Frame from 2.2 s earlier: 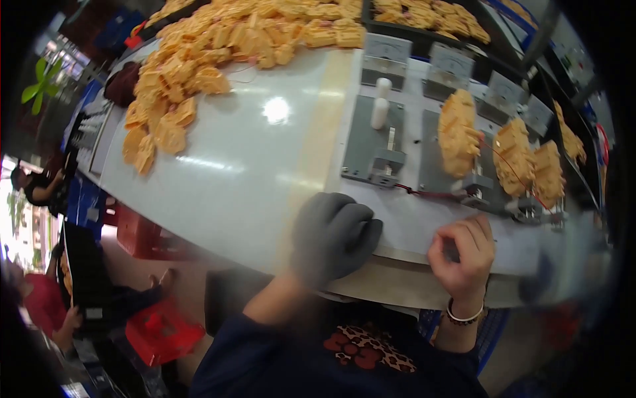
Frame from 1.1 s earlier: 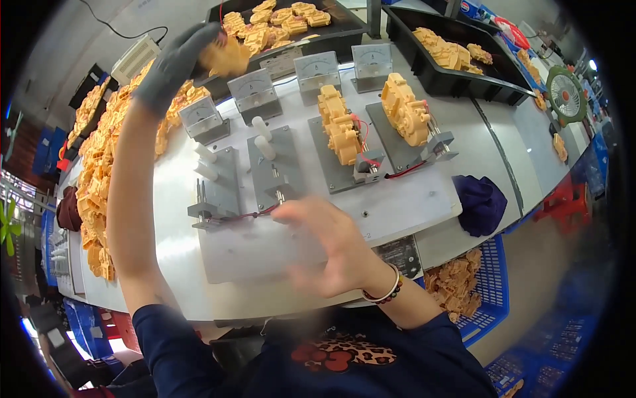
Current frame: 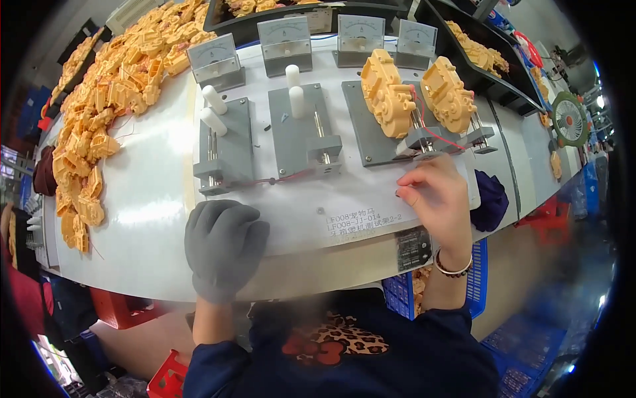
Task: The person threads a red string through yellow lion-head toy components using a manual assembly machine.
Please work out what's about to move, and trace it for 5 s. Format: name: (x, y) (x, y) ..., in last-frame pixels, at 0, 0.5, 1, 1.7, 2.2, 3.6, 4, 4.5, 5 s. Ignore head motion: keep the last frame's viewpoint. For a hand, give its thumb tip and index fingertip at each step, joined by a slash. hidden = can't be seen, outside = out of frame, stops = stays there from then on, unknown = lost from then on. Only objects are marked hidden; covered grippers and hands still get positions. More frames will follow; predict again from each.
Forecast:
yellow plastic toy gearbox: (386, 94) (386, 94) (386, 94) (384, 93) outside hidden hidden hidden hidden
yellow plastic toy gearbox: (447, 95) (447, 95) (447, 95) (447, 95) (447, 95) (447, 95) (447, 95) (451, 96) outside
left hand: (256, 224)/(251, 219) (253, 225)/(248, 221) (249, 225)/(246, 220) (399, 108)/(386, 85) outside (227, 239)/(227, 229) (254, 264)/(252, 255) (450, 114)/(463, 101) outside
right hand: (403, 191)/(408, 183) (406, 192)/(408, 187) (406, 197)/(410, 196) (418, 199)/(420, 160) (415, 188)/(427, 144) (462, 187)/(462, 185) (486, 185)/(497, 157) (467, 176)/(479, 156) (464, 183)/(477, 163)

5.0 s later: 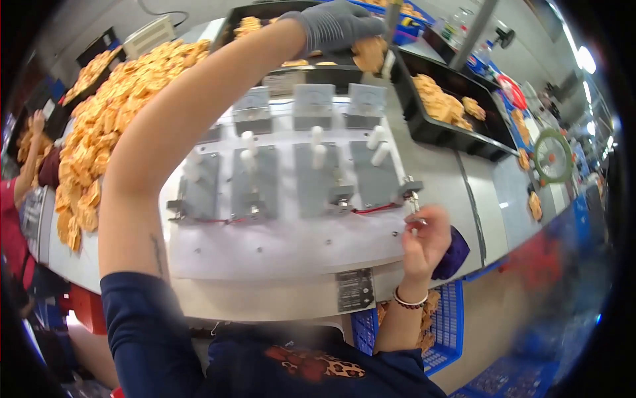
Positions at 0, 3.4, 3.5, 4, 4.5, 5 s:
yellow plastic toy gearbox: hidden (191, 114) (244, 104) (249, 174) (249, 159) (249, 159)
left hand: (373, 54)/(369, 38) (152, 104)/(161, 74) (239, 83)/(235, 69) (254, 167)/(275, 154) (100, 171)/(83, 162) (118, 209)/(105, 193)
right hand: (403, 233)/(417, 214) (266, 258)/(264, 227) (265, 259)/(261, 228) (262, 261)/(257, 225) (272, 255)/(301, 191) (353, 228)/(387, 185)

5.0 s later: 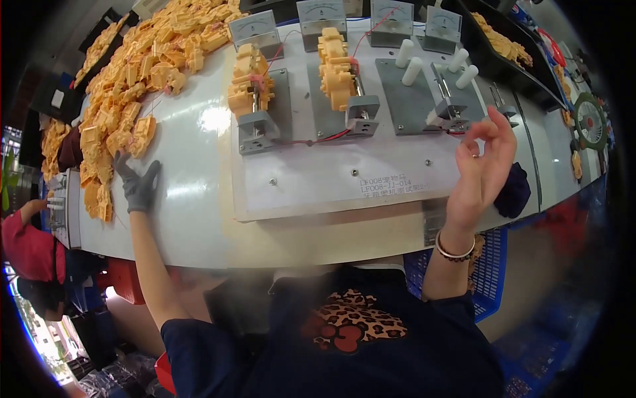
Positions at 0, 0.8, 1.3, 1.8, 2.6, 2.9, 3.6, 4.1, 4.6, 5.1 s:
yellow plastic toy gearbox: hidden (326, 4) (428, 76) (421, 71) stops
yellow plastic toy gearbox: hidden hidden hidden hidden (120, 78) (445, 9) (476, 79) stops
left hand: (155, 162)/(138, 149) (294, 10)/outside (418, 75)/(452, 80) (196, 8)/outside (112, 95)/(130, 71) outside (459, 61)/(490, 65) (250, 199)/(247, 183) (263, 186)/(253, 178) (262, 176)/(249, 171)
right hand: (460, 151)/(489, 110) (438, 174)/(452, 140) (436, 180)/(450, 141) (440, 169)/(490, 115) (486, 144)/(509, 120) (491, 155)/(507, 135) (481, 154)/(502, 134) (482, 160)/(486, 158) (477, 166)/(481, 161) (479, 165)/(481, 161)

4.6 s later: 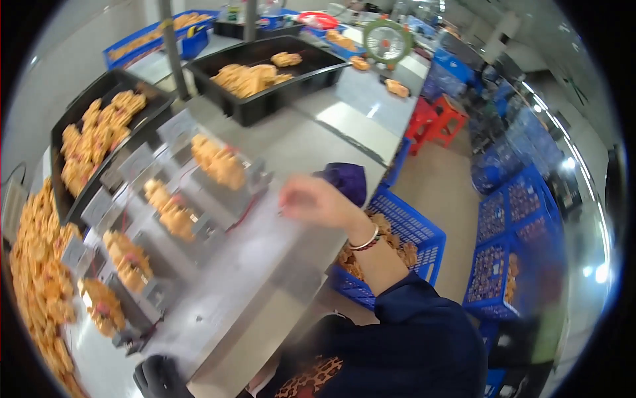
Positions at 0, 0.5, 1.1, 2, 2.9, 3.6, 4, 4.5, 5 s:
left hand: (168, 360)/(159, 360) (162, 355)/(154, 356) (201, 319)/(193, 316) (170, 359)/(159, 357) (183, 345)/(172, 343) (186, 352)/(172, 346) (184, 353)/(173, 348) stops
right hand: (285, 213)/(285, 206) (282, 215)/(283, 209) (275, 215)/(280, 204) (335, 171)/(328, 152) (330, 177)/(332, 156) (335, 183)/(332, 170) (332, 188)/(335, 178) (334, 198)/(325, 184) (338, 198)/(331, 180)

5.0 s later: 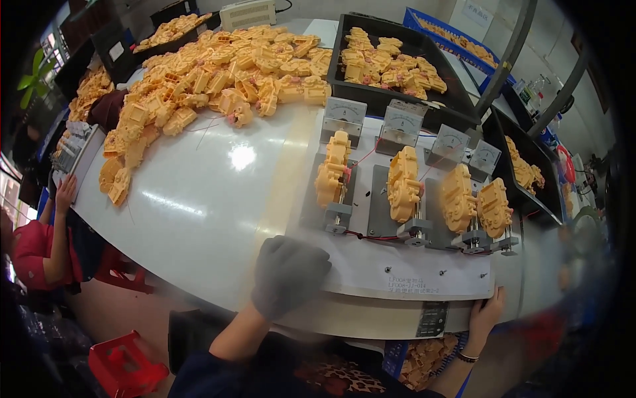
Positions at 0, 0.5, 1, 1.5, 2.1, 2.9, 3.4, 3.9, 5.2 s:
right hand: (482, 300)/(493, 286) (482, 299)/(492, 285) (483, 293)/(492, 284) (495, 280)/(507, 273) (391, 269)/(399, 260) (454, 271)/(459, 271) (487, 277)/(491, 277) (420, 282)/(421, 278) (387, 283)/(390, 281)

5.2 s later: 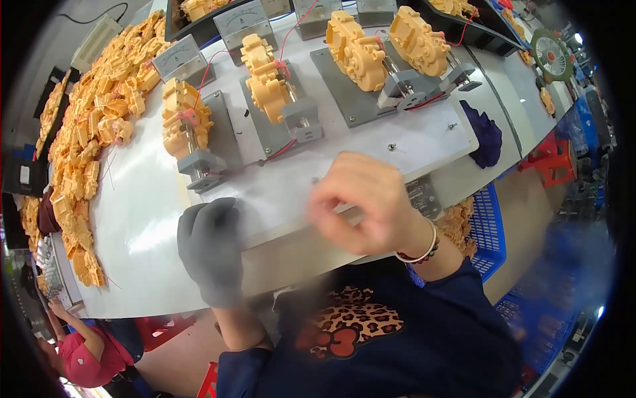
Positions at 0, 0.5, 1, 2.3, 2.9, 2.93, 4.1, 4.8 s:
yellow plastic toy gearbox: (186, 119) (186, 119) (153, 327) hidden hidden hidden hidden hidden
left hand: (232, 215)/(226, 205) (168, 174)/(163, 138) (148, 301)/(156, 299) (133, 343)/(119, 322) (252, 212)/(244, 207) (252, 212)/(244, 206) (250, 215)/(238, 212) (236, 217)/(223, 198)
right hand: (319, 205)/(320, 201) (239, 249)/(199, 187) (276, 231)/(248, 174) (426, 192)/(421, 176) (324, 183)/(328, 176) (323, 182)/(328, 175) (326, 188)/(329, 185) (328, 189)/(314, 113)

